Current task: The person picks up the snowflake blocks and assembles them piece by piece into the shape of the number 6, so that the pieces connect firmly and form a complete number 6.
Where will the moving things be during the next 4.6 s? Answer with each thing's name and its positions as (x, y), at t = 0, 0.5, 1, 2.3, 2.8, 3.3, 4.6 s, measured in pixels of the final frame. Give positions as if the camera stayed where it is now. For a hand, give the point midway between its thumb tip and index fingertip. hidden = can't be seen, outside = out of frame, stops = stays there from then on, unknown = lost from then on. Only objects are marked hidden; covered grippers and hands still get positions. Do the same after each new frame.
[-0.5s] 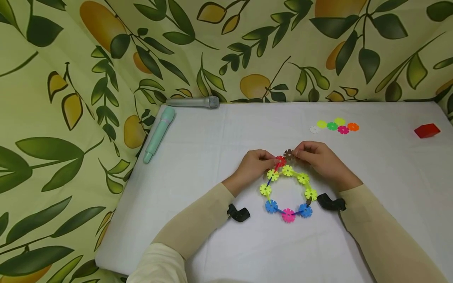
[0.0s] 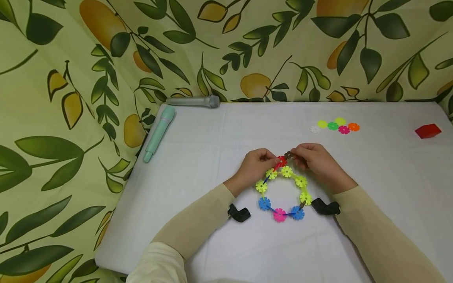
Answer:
pink snowflake block: (344, 130) (344, 130) (344, 130) (344, 130) (338, 135) (336, 136) (304, 145)
right hand: (294, 154) (294, 156) (292, 157) (361, 123) (351, 135) (347, 137) (309, 142)

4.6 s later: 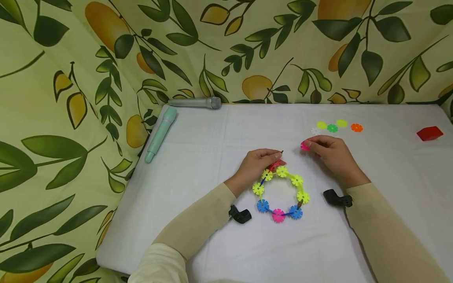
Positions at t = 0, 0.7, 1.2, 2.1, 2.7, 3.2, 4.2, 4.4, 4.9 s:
brown snowflake block: (280, 155) (281, 155) (280, 157) (269, 152) (259, 160) (261, 161) stops
pink snowflake block: (305, 146) (288, 150) (285, 152) (272, 145) (260, 153) (261, 154) (263, 155) stops
orange snowflake block: (357, 127) (357, 127) (357, 127) (357, 127) (357, 127) (354, 128) (310, 139) (290, 148) (277, 149)
left hand: (285, 155) (286, 157) (286, 158) (274, 154) (261, 166) (264, 168) (264, 152) stops
right hand: (310, 143) (295, 149) (290, 151) (336, 131) (366, 124) (362, 128) (318, 142) (298, 150) (283, 151)

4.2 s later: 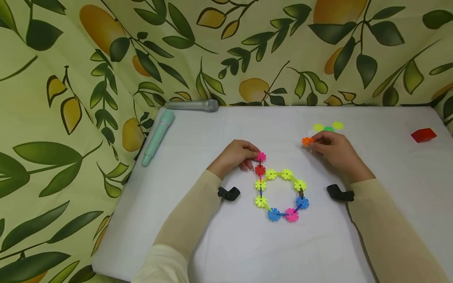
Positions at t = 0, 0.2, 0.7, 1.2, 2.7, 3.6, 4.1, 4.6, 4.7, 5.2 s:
orange snowflake block: (307, 141) (287, 151) (274, 152) (270, 153) (265, 151) (264, 151) (263, 151) (262, 151) (263, 151) (266, 151)
yellow snowflake block: (338, 126) (338, 126) (338, 126) (338, 126) (338, 126) (338, 125) (336, 125) (294, 136) (286, 142) (275, 145)
right hand: (315, 144) (295, 152) (280, 153) (277, 154) (312, 124) (347, 124) (344, 125) (302, 135) (294, 141) (283, 146)

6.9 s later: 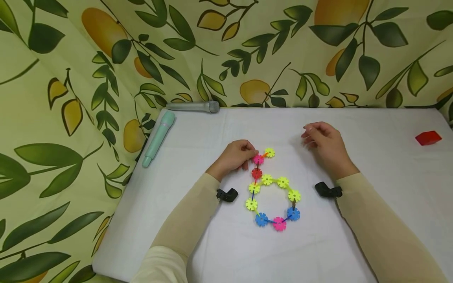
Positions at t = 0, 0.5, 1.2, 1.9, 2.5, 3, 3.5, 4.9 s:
green snowflake block: (329, 133) (329, 133) (328, 134) (280, 154) (278, 153) (278, 152) stops
left hand: (260, 155) (263, 157) (268, 145) (270, 152) stops
right hand: (310, 127) (345, 120) (336, 133) (289, 157) (286, 157) (286, 155) (286, 155) (284, 150)

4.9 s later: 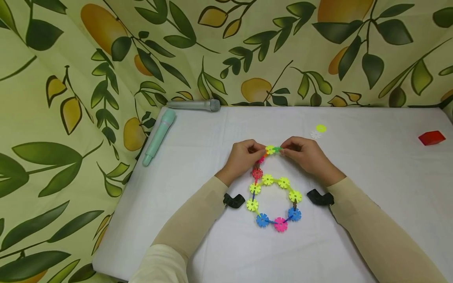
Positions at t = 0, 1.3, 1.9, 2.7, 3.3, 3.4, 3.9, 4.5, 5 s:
yellow snowflake block: (321, 128) (321, 128) (316, 129) (320, 134) (301, 139) (294, 145) (288, 152) (285, 150) (283, 149)
right hand: (286, 149) (326, 127) (324, 128) (327, 133) (308, 139) (303, 146) (296, 154) (292, 151) (291, 149)

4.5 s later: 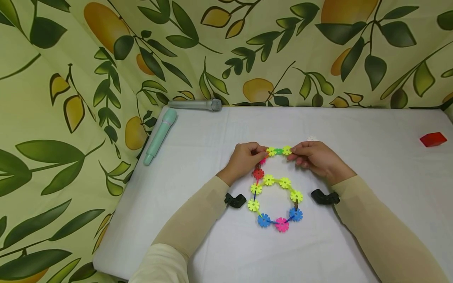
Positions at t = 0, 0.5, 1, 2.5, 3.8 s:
white snowflake block: (311, 138) (311, 138) hidden (314, 141) (298, 154)
right hand: (294, 152) (293, 150) (295, 148) (319, 141) (305, 158)

